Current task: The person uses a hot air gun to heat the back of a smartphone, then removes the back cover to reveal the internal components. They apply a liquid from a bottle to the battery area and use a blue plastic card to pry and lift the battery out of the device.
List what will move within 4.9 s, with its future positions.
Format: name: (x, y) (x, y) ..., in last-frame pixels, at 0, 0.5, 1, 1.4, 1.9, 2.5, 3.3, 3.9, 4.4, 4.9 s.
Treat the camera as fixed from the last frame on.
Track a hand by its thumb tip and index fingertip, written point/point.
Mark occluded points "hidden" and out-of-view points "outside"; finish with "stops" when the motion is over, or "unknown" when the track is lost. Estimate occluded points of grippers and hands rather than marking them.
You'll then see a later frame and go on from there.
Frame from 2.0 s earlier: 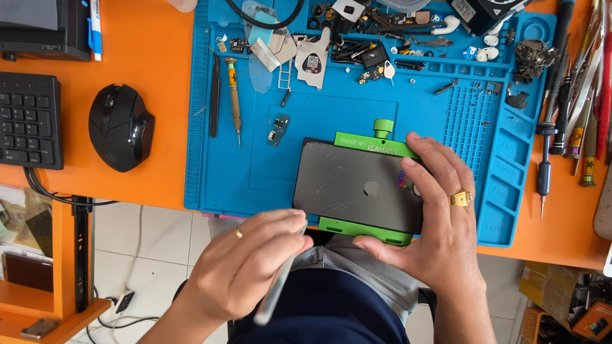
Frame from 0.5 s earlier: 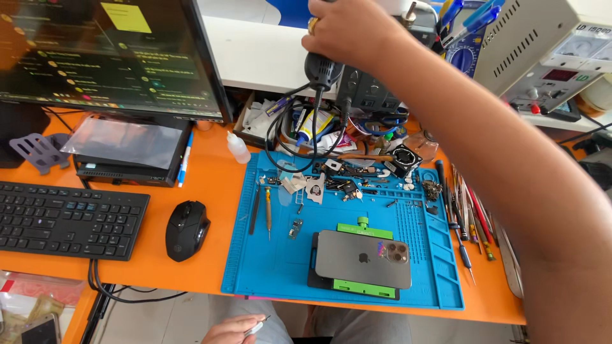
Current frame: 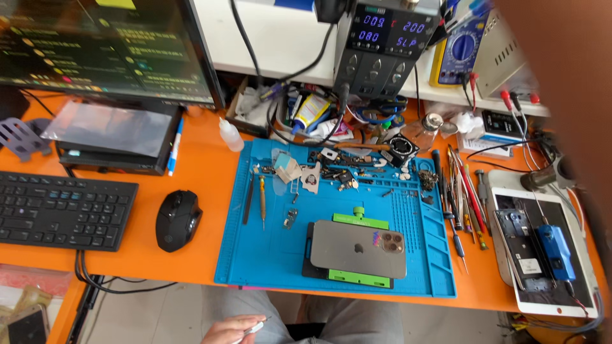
black hot air gun: (396, 99) (535, 209) (405, 193) (380, 185) (383, 184) (375, 187) (368, 188) (368, 188) (369, 188) (374, 175)
silver craft knife: (252, 329) outside (246, 331) (295, 321) (302, 314) (305, 310) (325, 304) (321, 301) (317, 312) (308, 312)
left hand: outside/(257, 326) (251, 339)/(247, 334) (272, 327)/(265, 321) (313, 312)/(309, 306) (316, 304)/(311, 302) (319, 301)/(313, 299) (331, 291)/(330, 288) (328, 288)/(330, 287) (325, 295)/(325, 295) (317, 302)/(320, 298)

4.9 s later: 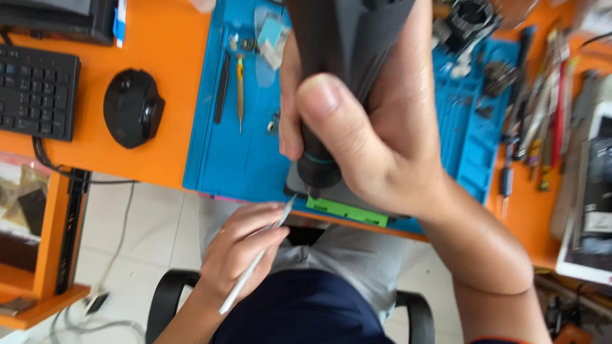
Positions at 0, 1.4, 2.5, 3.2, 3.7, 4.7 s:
gray smartphone: (342, 194) (342, 194) (363, 193) (364, 193) (363, 193) (367, 194)
silver craft knife: (256, 258) (146, 207) (220, 150) stops
left hand: (280, 242)/(280, 240) (191, 185)/(195, 183) (298, 208)/(324, 163) (300, 209)/(335, 152) (302, 210)/(339, 150) (304, 208)/(343, 155)
right hand: (300, 100)/(323, 13) outside (349, 129)/(345, 132) (370, 117)/(341, 106) (352, 128)/(345, 126) (374, 134)/(346, 116)

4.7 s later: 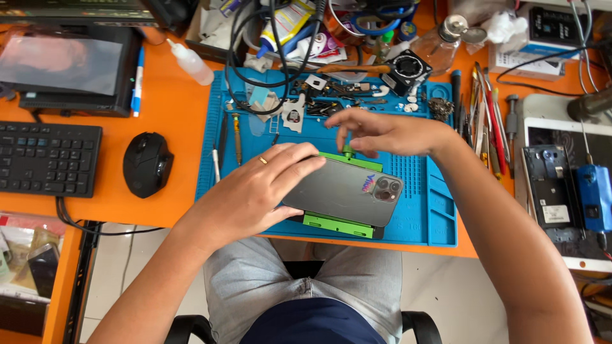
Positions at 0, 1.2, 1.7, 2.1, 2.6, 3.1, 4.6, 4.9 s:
gray smartphone: (344, 191) (309, 180) (310, 184) (324, 193) (324, 197) (344, 194) (348, 203) (356, 201)
green phone clamp on black base: (342, 199) (469, 214) (461, 211) stops
left hand: (298, 218)/(324, 166) (274, 218)/(321, 208) (272, 226)/(325, 216) (282, 235)/(338, 233) (285, 248)/(337, 231) (296, 227)/(299, 227) (335, 206)/(333, 198) (251, 167)/(252, 156)
right hand: (350, 148)/(326, 137) (521, 185)/(504, 189) (521, 193)/(519, 180) (363, 186)/(322, 169) (358, 176)/(301, 170) (383, 182)/(311, 179) (387, 211)/(325, 185) (380, 227)/(371, 171)

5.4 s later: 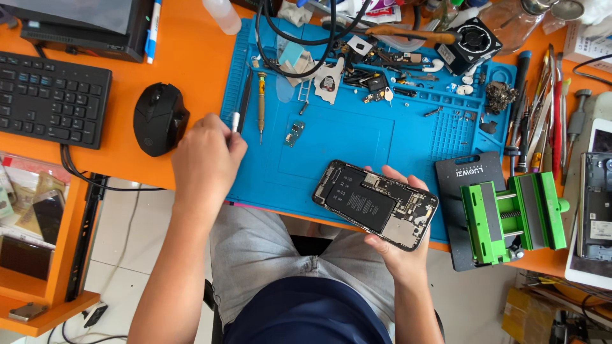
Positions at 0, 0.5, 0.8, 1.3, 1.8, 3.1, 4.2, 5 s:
gray smartphone: (375, 205) (385, 200) (390, 196) (384, 198) stops
silver craft knife: (234, 129) (197, 136) (246, 121) (252, 118) (250, 123) (321, 241) (325, 246) (326, 248)
left hand: (234, 140)/(227, 145) (221, 131)/(223, 124) (251, 125)/(248, 124) (257, 136)/(246, 129) (258, 141)/(248, 128) (353, 245)/(338, 232) (361, 249)/(347, 233) (360, 250)/(347, 238)
right hand: (364, 240)/(414, 181) (385, 239)/(416, 179) (393, 237)/(418, 177) (383, 234)/(415, 174) (389, 232)/(415, 169) (387, 242)/(424, 179) (384, 244)/(423, 182) (382, 243)/(422, 182)

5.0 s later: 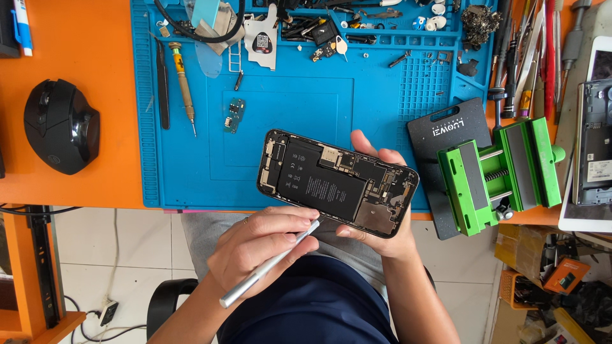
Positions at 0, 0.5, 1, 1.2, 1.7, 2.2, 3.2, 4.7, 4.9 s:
silver craft knife: (272, 262) (229, 234) (238, 242) (238, 238) (241, 242) (248, 251) (265, 272) (216, 130) (216, 130)
left hand: (316, 252)/(296, 245) (276, 231)/(246, 223) (285, 235)/(255, 226) (285, 235)/(257, 224) (289, 237)/(258, 227) (296, 242)/(272, 231) (306, 250)/(281, 248) outside (98, 33)/(43, 1)
right hand: (343, 237)/(381, 158) (355, 237)/(395, 156) (357, 240)/(398, 162) (357, 240)/(398, 162) (355, 240)/(396, 163) (352, 238)/(394, 164) (345, 242)/(383, 160) (329, 226)/(382, 157) (336, 228)/(390, 161)

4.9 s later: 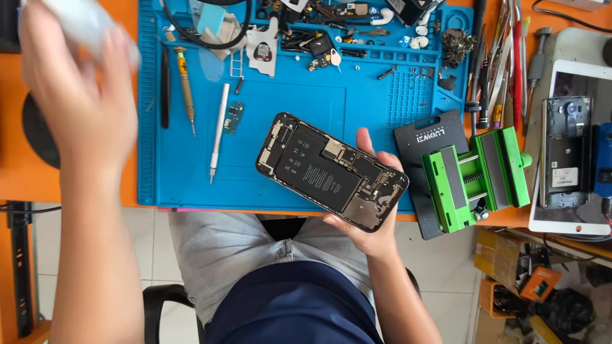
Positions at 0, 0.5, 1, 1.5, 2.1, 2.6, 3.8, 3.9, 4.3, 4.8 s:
gray smartphone: (332, 172) (337, 162) (339, 162) (342, 164) (347, 164) (349, 165) (343, 163) (344, 166) (337, 176) (334, 182)
translucent squeeze bottle: (91, 24) (287, 250) (290, 253) (294, 257) (303, 257) (303, 257) (285, 259) (252, 247) (199, 234) (217, 233)
left hand: (110, 33)/outside (306, 263)/(300, 225) (310, 266)/(302, 227) (310, 269)/(303, 230) (319, 272)/(309, 231) (318, 270)/(308, 231) (303, 275)/(292, 230) (274, 266)/(254, 220) (216, 248)/(209, 210) (236, 254)/(231, 218)
right hand: (328, 223)/(378, 161) (323, 219)/(391, 167) (326, 220)/(393, 167) (325, 221)/(392, 178) (391, 202)/(416, 172) (410, 178)/(402, 145) (334, 216)/(397, 160) (349, 220)/(400, 153) (349, 227)/(386, 153) (346, 234)/(383, 160)

